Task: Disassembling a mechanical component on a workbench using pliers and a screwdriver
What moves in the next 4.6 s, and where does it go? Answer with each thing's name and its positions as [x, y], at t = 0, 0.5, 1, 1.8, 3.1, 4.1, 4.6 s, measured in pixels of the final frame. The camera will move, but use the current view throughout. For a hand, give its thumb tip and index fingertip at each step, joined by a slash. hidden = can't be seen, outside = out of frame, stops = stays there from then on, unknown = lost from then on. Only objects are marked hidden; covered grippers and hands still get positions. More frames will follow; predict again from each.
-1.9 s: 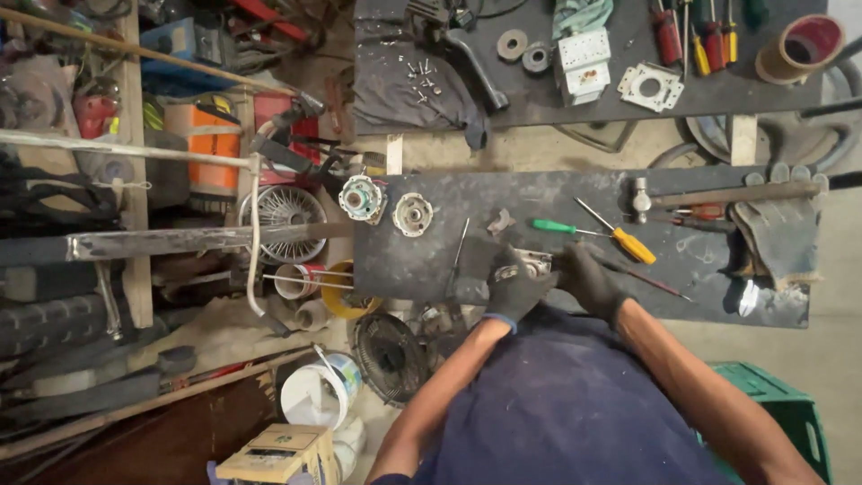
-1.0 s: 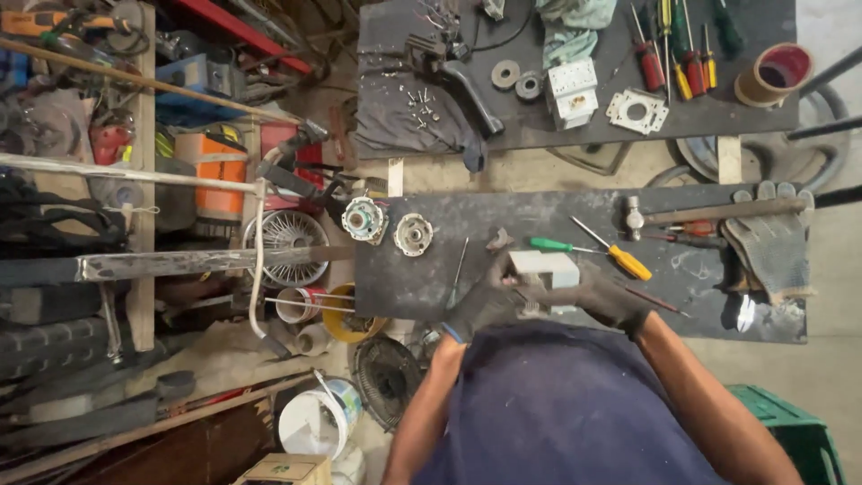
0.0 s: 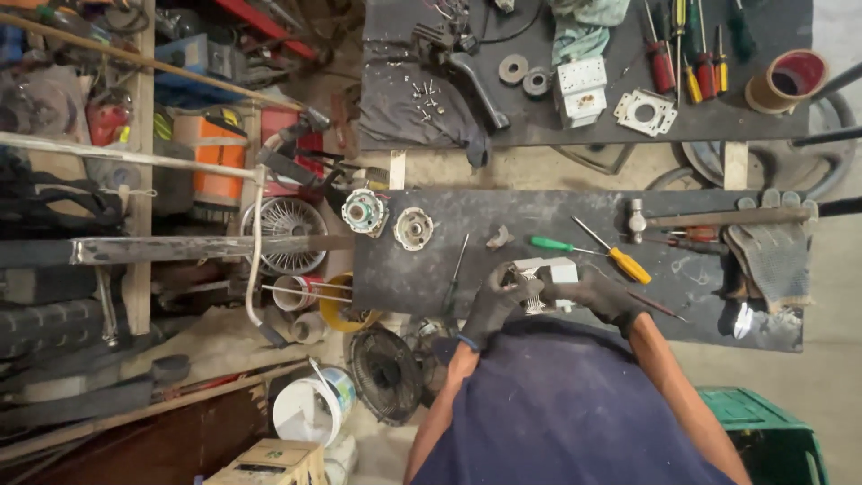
square metal housing: [558, 279] [558, 283] [555, 274] [554, 262] [576, 280] [561, 277] [563, 286]
finned magnetron core with copper coil: [528, 290] [523, 296] [520, 287] [521, 277] [503, 289] [507, 301] [495, 295]
left hand: [530, 278]/[520, 268] [534, 289]/[519, 272] [525, 279]/[516, 272] [548, 275]/[524, 255] [529, 295]/[508, 279] [507, 285]/[497, 285] [499, 276]/[490, 277]
right hand: [535, 290]/[536, 277] [534, 299]/[537, 284] [530, 294]/[530, 277] [525, 278]/[537, 261] [571, 298]/[558, 277] [545, 280]/[548, 278] [544, 267]/[547, 276]

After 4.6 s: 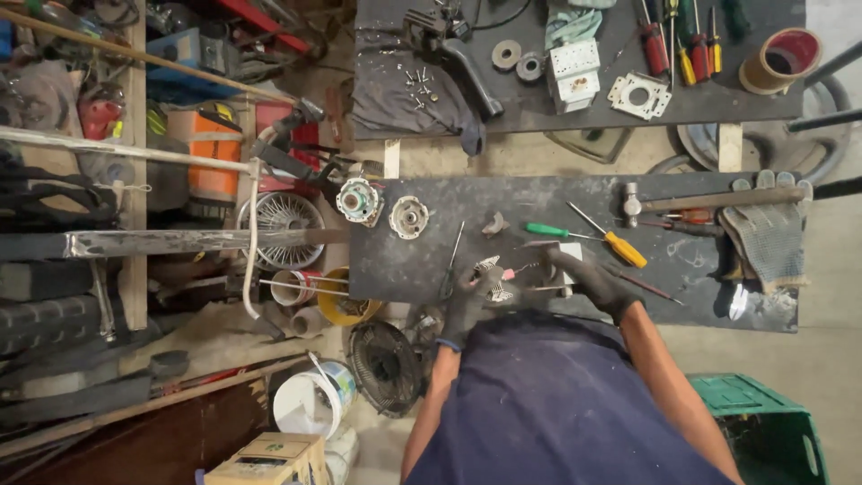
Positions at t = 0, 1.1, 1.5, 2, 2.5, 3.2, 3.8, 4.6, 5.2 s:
square metal housing: [562, 267] [530, 264] stops
left hand: [497, 259]/[488, 262] [471, 264]/[492, 282] [478, 264]/[488, 284] [468, 288]/[463, 288] [452, 280]/[447, 275] [464, 273]/[459, 269] [455, 273]/[460, 268] [468, 272]/[462, 270] [452, 252]/[442, 246]
right hand: [542, 247]/[545, 258] [540, 281]/[545, 295] [537, 281]/[542, 299] [551, 284]/[556, 298] [640, 270]/[643, 275] [640, 278]/[639, 281] [633, 271]/[641, 287] [621, 278]/[624, 275] [719, 289]/[771, 293]

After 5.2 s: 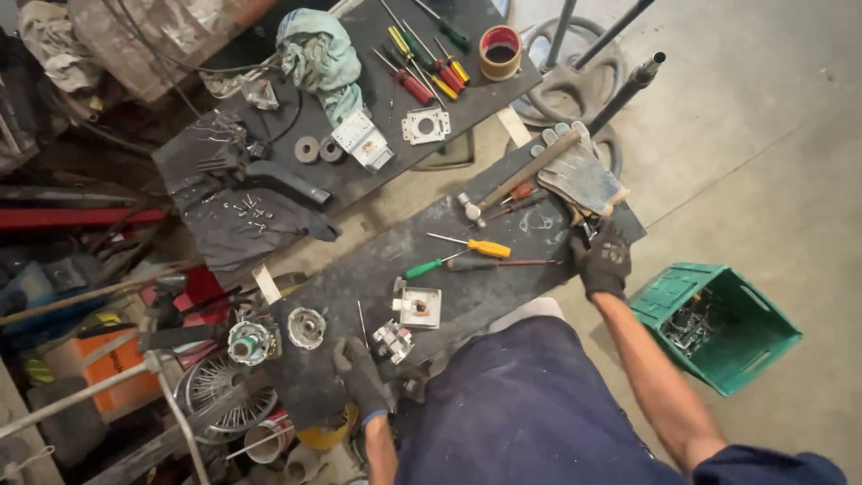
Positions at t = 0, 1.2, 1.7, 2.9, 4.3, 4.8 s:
square metal housing: [420, 307] [420, 307] [420, 307] [357, 339] [402, 317] [379, 316]
pliers with worn yellow handles: [586, 226] [418, 331] [431, 300] [362, 377] [377, 379] [385, 370]
left hand: [352, 341]/[343, 339] [460, 343]/[455, 361] [428, 333]/[363, 312] [363, 366]/[304, 339] [409, 344]/[359, 320] [391, 348]/[334, 315]
right hand: [573, 237]/[609, 217] [443, 340]/[436, 329] [471, 314]/[452, 304] [430, 368]/[418, 386] [412, 375]/[417, 383] [436, 376]/[427, 378]

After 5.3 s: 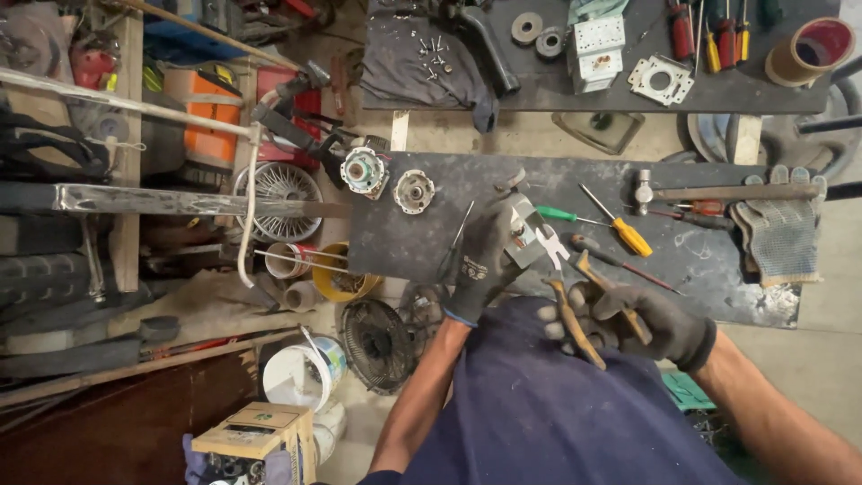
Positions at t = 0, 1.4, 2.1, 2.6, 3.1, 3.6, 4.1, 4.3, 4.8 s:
square metal housing: [525, 233] [525, 223] [532, 227] [535, 224] [504, 216] [503, 219] [473, 218] [463, 224] [481, 212]
finned magnetron core with copper coil: hidden hidden hidden hidden hidden hidden [507, 232] [521, 252] [580, 252]
pliers with worn yellow handles: [572, 278] [553, 275] [546, 271] [545, 275] [611, 245] [618, 229] stops
left hand: [532, 252]/[517, 206] [536, 251]/[503, 208] [528, 249]/[509, 217] [534, 249]/[513, 206] [512, 239]/[480, 198] [515, 235]/[471, 198] [470, 218]/[430, 197] [464, 222]/[419, 201] [476, 198]/[446, 189]
right hand: [597, 317]/[574, 305] [584, 283]/[543, 277] [554, 267]/[532, 278] [543, 285]/[528, 297] [612, 285]/[603, 283] [571, 261]/[599, 222] [503, 248]/[515, 210] [508, 267]/[528, 235] [560, 272]/[575, 248]

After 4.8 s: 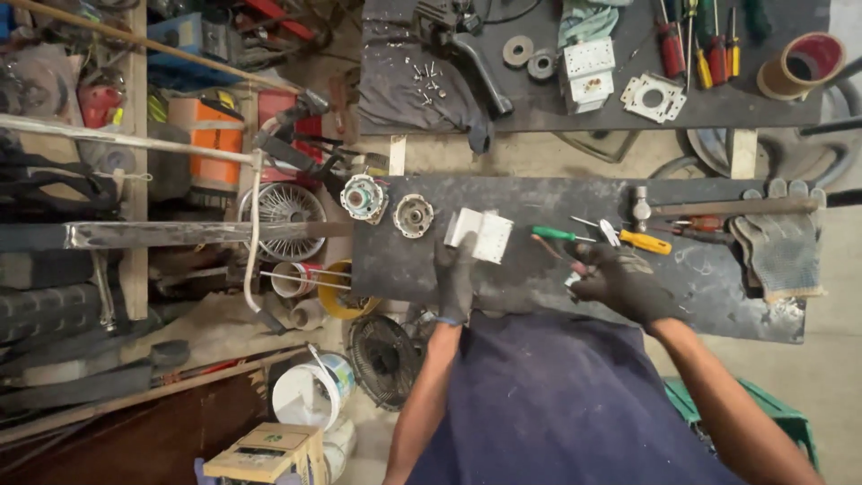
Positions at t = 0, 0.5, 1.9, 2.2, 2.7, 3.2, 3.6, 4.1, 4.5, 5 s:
square metal housing: [481, 234] [520, 249] [512, 253] stops
finned magnetron core with copper coil: [580, 272] [605, 307] [580, 313] [579, 318] [578, 340] [568, 330] [575, 333] [570, 301] [565, 313] [563, 286]
left hand: [475, 221]/[445, 211] [547, 276]/[505, 227] [552, 268]/[551, 265] [540, 276]/[550, 257] [516, 317]/[526, 298] [528, 330]/[528, 302] [546, 312]/[532, 293] [539, 302]/[541, 296] [539, 301]/[539, 297] [549, 287]/[544, 268]
right hand: [562, 291]/[577, 266] [613, 281]/[585, 267] [559, 311]/[572, 301] [578, 308]/[573, 293] [559, 325]/[544, 297] [548, 327]/[570, 325] [561, 320]/[545, 301] [570, 309]/[564, 289] [556, 328]/[558, 305] [544, 294]/[547, 275]

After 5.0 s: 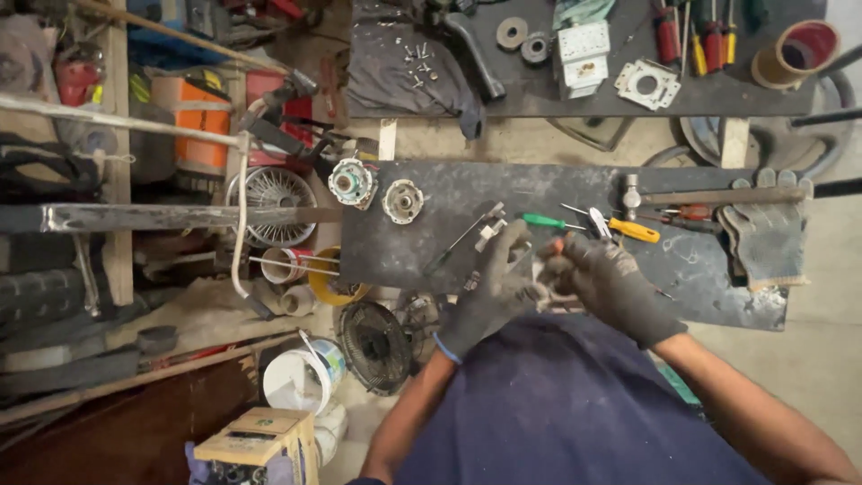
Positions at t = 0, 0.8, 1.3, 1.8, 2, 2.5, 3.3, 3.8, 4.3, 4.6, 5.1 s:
finned magnetron core with copper coil: [554, 276] [566, 295] [536, 274] [514, 287] [518, 286] [540, 258] [569, 276] [520, 252] [497, 244] [557, 277] [578, 287]
metal fin plate with round hole: hidden [565, 285] [566, 272] [651, 214] [715, 231] [740, 274] stops
metal fin plate with round hole: hidden hidden hidden hidden hidden hidden [614, 280] [648, 272] [713, 256] [757, 270] [757, 270]
left hand: [540, 277]/[535, 258] [580, 315]/[555, 267] [556, 325]/[539, 241] [535, 320]/[513, 235] [531, 316]/[515, 243] [523, 277]/[521, 219] [537, 275]/[500, 197] [496, 246]/[483, 212] [485, 260]/[476, 203] [511, 279]/[486, 208] [543, 325]/[504, 210]
right hand: [534, 284]/[539, 265] [569, 256]/[562, 218] [558, 321]/[558, 203] [660, 234]/[665, 188] [700, 231]/[729, 211] [634, 281]/[686, 224] [574, 326]/[573, 254] [602, 298]/[608, 247] [676, 278]/[720, 231] [595, 323]/[619, 217] [561, 340]/[559, 219]

